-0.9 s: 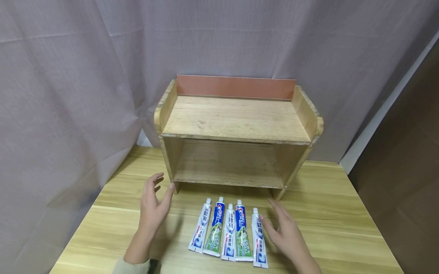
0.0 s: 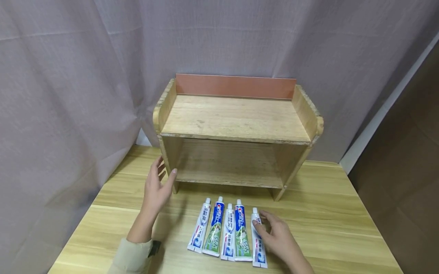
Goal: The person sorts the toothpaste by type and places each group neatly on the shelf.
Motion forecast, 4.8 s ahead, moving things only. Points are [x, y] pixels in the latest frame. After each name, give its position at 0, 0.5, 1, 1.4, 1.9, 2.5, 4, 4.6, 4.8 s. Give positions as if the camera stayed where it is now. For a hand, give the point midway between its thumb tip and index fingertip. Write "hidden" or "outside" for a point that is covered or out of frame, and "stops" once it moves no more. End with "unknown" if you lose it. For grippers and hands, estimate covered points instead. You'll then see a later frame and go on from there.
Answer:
white toothpaste tube: [258, 240] [258, 240] [258, 240] [258, 240] [258, 239] [257, 239] [260, 226] [262, 217] [263, 215]
left hand: [177, 162] [177, 159] [177, 159] [179, 159] [178, 156] [175, 153] [176, 154] unknown
right hand: [263, 215] [264, 217] [264, 227] [263, 229] [262, 231] [262, 231] [264, 217] [267, 208] [268, 206]

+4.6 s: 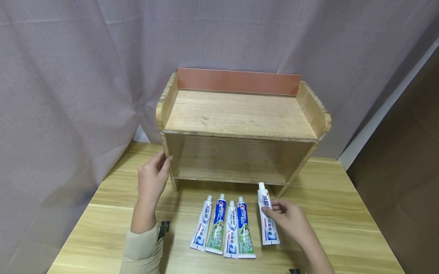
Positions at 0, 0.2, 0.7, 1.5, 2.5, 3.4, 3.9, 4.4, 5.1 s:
white toothpaste tube: [267, 215] [268, 213] [269, 207] [271, 202] [273, 189] [276, 182] [277, 179] [279, 175] [280, 166]
right hand: [271, 206] [272, 204] [273, 198] [276, 193] [278, 182] [282, 175] [284, 173] [285, 169] [287, 159]

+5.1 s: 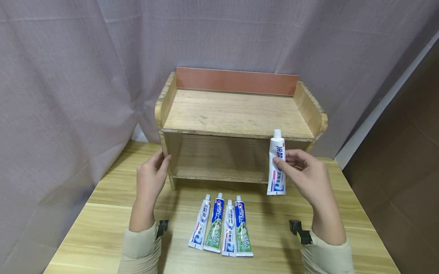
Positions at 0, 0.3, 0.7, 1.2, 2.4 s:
white toothpaste tube: [277, 164] [278, 159] [279, 151] [279, 144] [278, 123]
right hand: [284, 158] [285, 153] [285, 145] [286, 139] [285, 116]

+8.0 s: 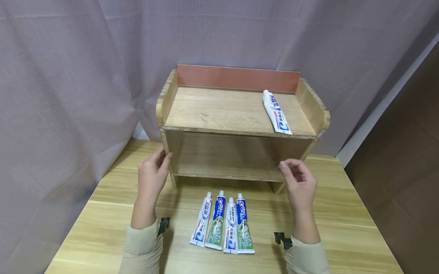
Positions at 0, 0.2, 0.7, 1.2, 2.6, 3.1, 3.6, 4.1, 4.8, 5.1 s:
right hand: [289, 164] [286, 167] [280, 172] [274, 180] [259, 197] [257, 198] [256, 199] [252, 203] [249, 212] [248, 213]

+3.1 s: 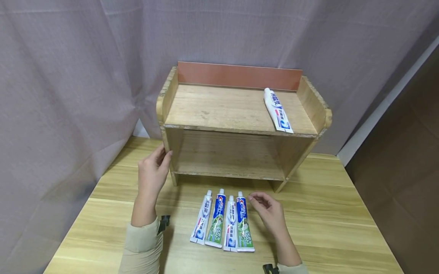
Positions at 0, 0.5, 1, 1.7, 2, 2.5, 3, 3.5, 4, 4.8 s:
right hand: [257, 197] [256, 197] [253, 201] [249, 210] [249, 212] stops

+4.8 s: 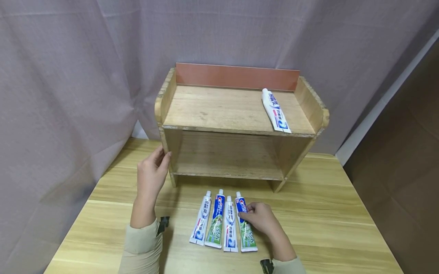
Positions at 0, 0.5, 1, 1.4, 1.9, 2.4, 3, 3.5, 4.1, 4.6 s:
blue and green toothpaste tube: [245, 223] [245, 223] [244, 222] [245, 221] [246, 218] [245, 216] [247, 213] [247, 211] [247, 208] [247, 205]
right hand: [249, 214] [249, 214] [249, 213] [250, 212] [251, 210] [251, 207] [252, 204] [252, 201] [252, 199] [252, 195]

